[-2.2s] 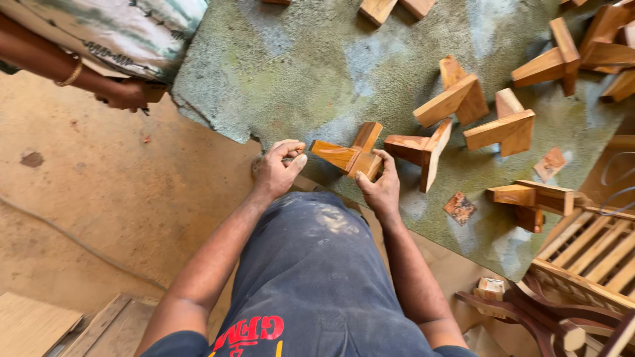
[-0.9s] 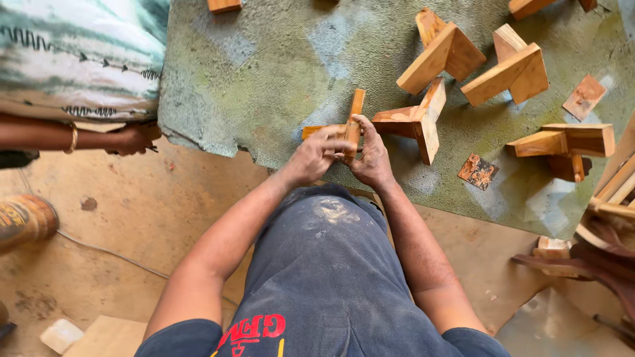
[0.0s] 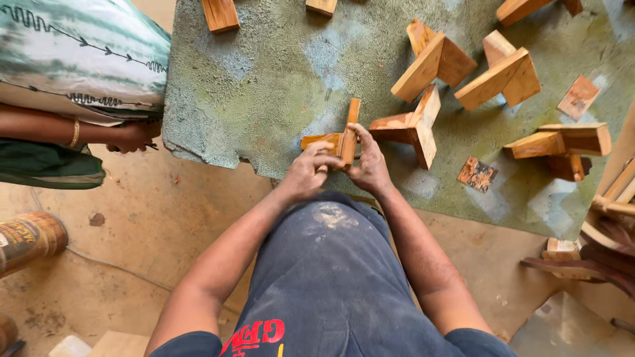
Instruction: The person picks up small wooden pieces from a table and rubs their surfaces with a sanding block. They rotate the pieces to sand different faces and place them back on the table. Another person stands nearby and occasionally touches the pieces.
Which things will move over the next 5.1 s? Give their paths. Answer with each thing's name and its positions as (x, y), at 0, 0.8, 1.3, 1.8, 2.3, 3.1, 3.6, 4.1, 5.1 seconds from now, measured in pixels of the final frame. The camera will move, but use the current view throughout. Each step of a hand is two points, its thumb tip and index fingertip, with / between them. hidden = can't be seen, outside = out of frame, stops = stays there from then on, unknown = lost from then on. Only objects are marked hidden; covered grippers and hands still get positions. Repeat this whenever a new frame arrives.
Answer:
three-armed wooden furniture leg: (343, 139) (344, 139) (355, 138) (351, 147) (356, 148) (348, 113) (345, 117) (337, 118) (337, 118)
three-armed wooden furniture leg: (320, 6) (320, 6) (320, 6) (320, 6) (320, 6) (320, 6) (320, 6) (320, 6) outside
left hand: (325, 167)/(341, 162) (325, 166)/(339, 161) (283, 160)/(285, 150) (301, 163)/(310, 153) (314, 157)/(319, 149) (293, 153)/(298, 142) (268, 159)/(273, 149) (254, 165)/(255, 154) (253, 154)/(252, 144)
right hand: (335, 163)/(350, 124) (334, 163)/(351, 123) (344, 172)/(364, 160) (342, 190)/(356, 171) (350, 187)/(363, 163) (368, 111)/(380, 94) (372, 111)/(380, 100) (359, 15)/(367, 5) (331, 17)/outside

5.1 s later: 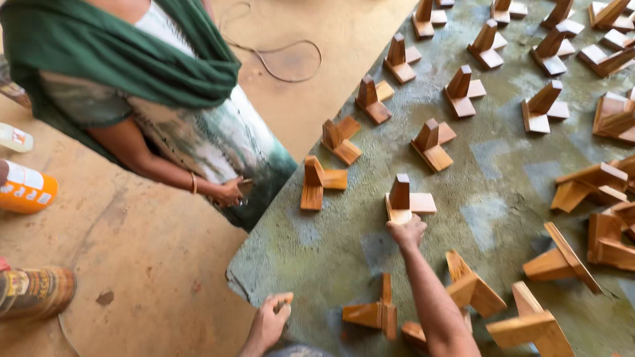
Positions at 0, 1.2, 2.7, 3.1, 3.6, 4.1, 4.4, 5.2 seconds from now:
three-armed wooden furniture leg: (405, 200) (323, 282) (319, 285) (319, 286) (319, 285) (312, 286) (321, 287) (314, 282)
left hand: (288, 306)/(290, 295) (320, 300)/(330, 274) (316, 332)/(327, 307) (319, 320)/(330, 290) (321, 315)/(329, 290) (285, 324)/(290, 303) (283, 314)/(286, 288) (322, 325)/(317, 271)
right hand: (386, 220)/(413, 211) (337, 250)/(335, 243) (331, 248)/(322, 252) (333, 249)/(324, 253) (334, 248)/(324, 252) (308, 303)/(332, 262) (336, 249)/(341, 250) (332, 244)/(334, 251)

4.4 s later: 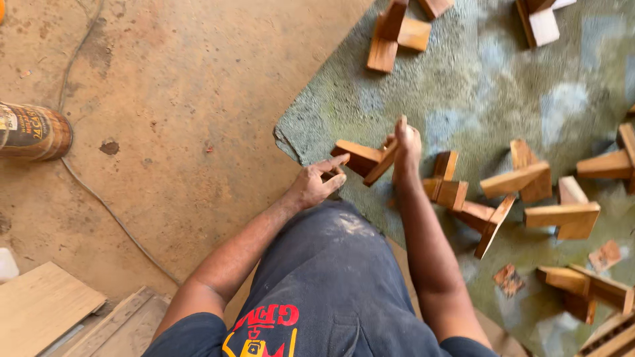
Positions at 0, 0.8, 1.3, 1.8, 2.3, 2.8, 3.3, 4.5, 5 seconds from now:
three-armed wooden furniture leg: (371, 160) (367, 154) (368, 155) (369, 156) (370, 152) (367, 151) (388, 161) (395, 159) (388, 161)
left hand: (343, 179)/(346, 155) (379, 192)/(379, 142) (375, 194)/(376, 151) (360, 199)/(372, 166) (360, 193)/(371, 170) (361, 188)/(373, 166) (340, 192)/(344, 171) (376, 203)/(381, 178) (367, 183)/(366, 155)
right hand: (399, 122)/(397, 125) (397, 116)/(391, 125) (402, 116)/(392, 123) (404, 117)/(394, 126) (403, 115)/(396, 123) (401, 114)/(392, 123) (433, 152)/(414, 144) (436, 168)/(417, 156) (435, 168)/(411, 157)

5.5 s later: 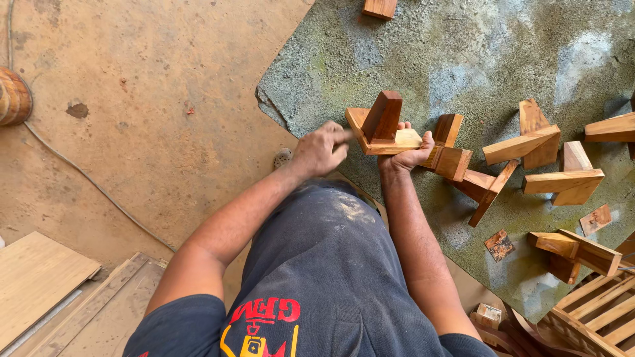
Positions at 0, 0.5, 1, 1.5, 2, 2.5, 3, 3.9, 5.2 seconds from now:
three-armed wooden furniture leg: (380, 128) (376, 131) (374, 131) (374, 129) (380, 128) (394, 123) (371, 130) (371, 126) (376, 120)
left hand: (342, 151)/(352, 130) (353, 147)/(354, 129) (355, 165)/(355, 144) (351, 146)/(354, 127) (352, 160)/(361, 143) (376, 136)/(383, 105) (326, 135)/(334, 114) (343, 153)/(355, 136) (304, 144)/(306, 130)
right hand: (432, 132)/(410, 121) (428, 131)/(407, 122) (425, 132)/(406, 123) (425, 130)/(407, 121) (430, 129)/(410, 119) (438, 124)/(416, 115) (422, 116)/(408, 109) (361, 162)/(385, 137) (377, 145)/(387, 134)

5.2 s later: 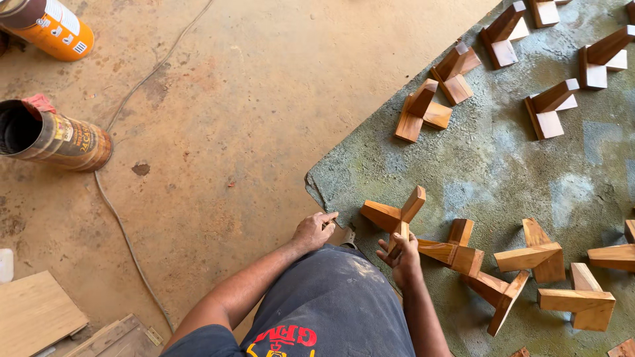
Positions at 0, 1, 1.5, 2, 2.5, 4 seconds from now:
three-armed wooden furniture leg: (397, 215) (393, 227) (380, 218) stops
left hand: (334, 225)/(336, 213) (333, 207)/(336, 195) (358, 193)/(363, 183) (375, 218)/(391, 203) (384, 227)/(401, 196) (362, 234)/(383, 218)
right hand: (397, 236)/(406, 229) (382, 237)/(386, 237) (376, 221)/(373, 226) (448, 201)/(432, 192) (440, 190)/(415, 185) (439, 189)/(414, 189)

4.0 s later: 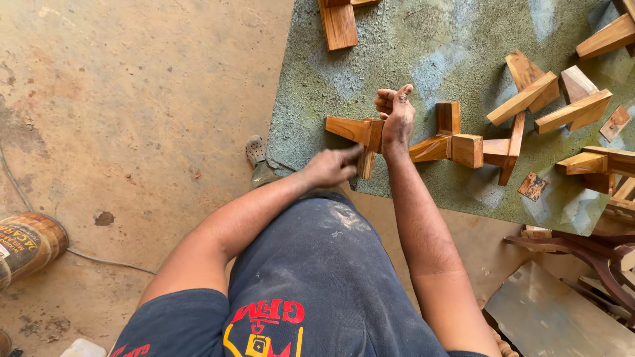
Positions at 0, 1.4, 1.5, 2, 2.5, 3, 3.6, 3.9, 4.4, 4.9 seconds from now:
three-armed wooden furniture leg: (364, 136) (364, 135) (364, 135) (367, 135) (366, 135) (371, 132) (436, 55) (429, 56) stops
three-armed wooden furniture leg: (339, 17) (339, 17) (339, 17) (339, 17) (339, 17) (339, 17) (339, 17) outside (348, 114) (349, 124)
left hand: (354, 172)/(364, 142) (351, 169)/(364, 146) (351, 162)/(362, 139) (370, 144)/(384, 122) (352, 149)/(369, 141) (272, 144)/(272, 126) (261, 138)/(256, 118) (257, 147)/(248, 128) (276, 139)/(276, 119) (345, 139)/(354, 114)
right hand: (410, 87)/(380, 94) (411, 87)/(381, 92) (412, 88)/(381, 93) (441, 98)/(392, 88) (440, 97)/(392, 84) (374, 130)/(396, 116) (390, 36)/(413, 23) (314, 39)/(357, 12) (351, 128)/(363, 80) (392, 107)/(384, 91)

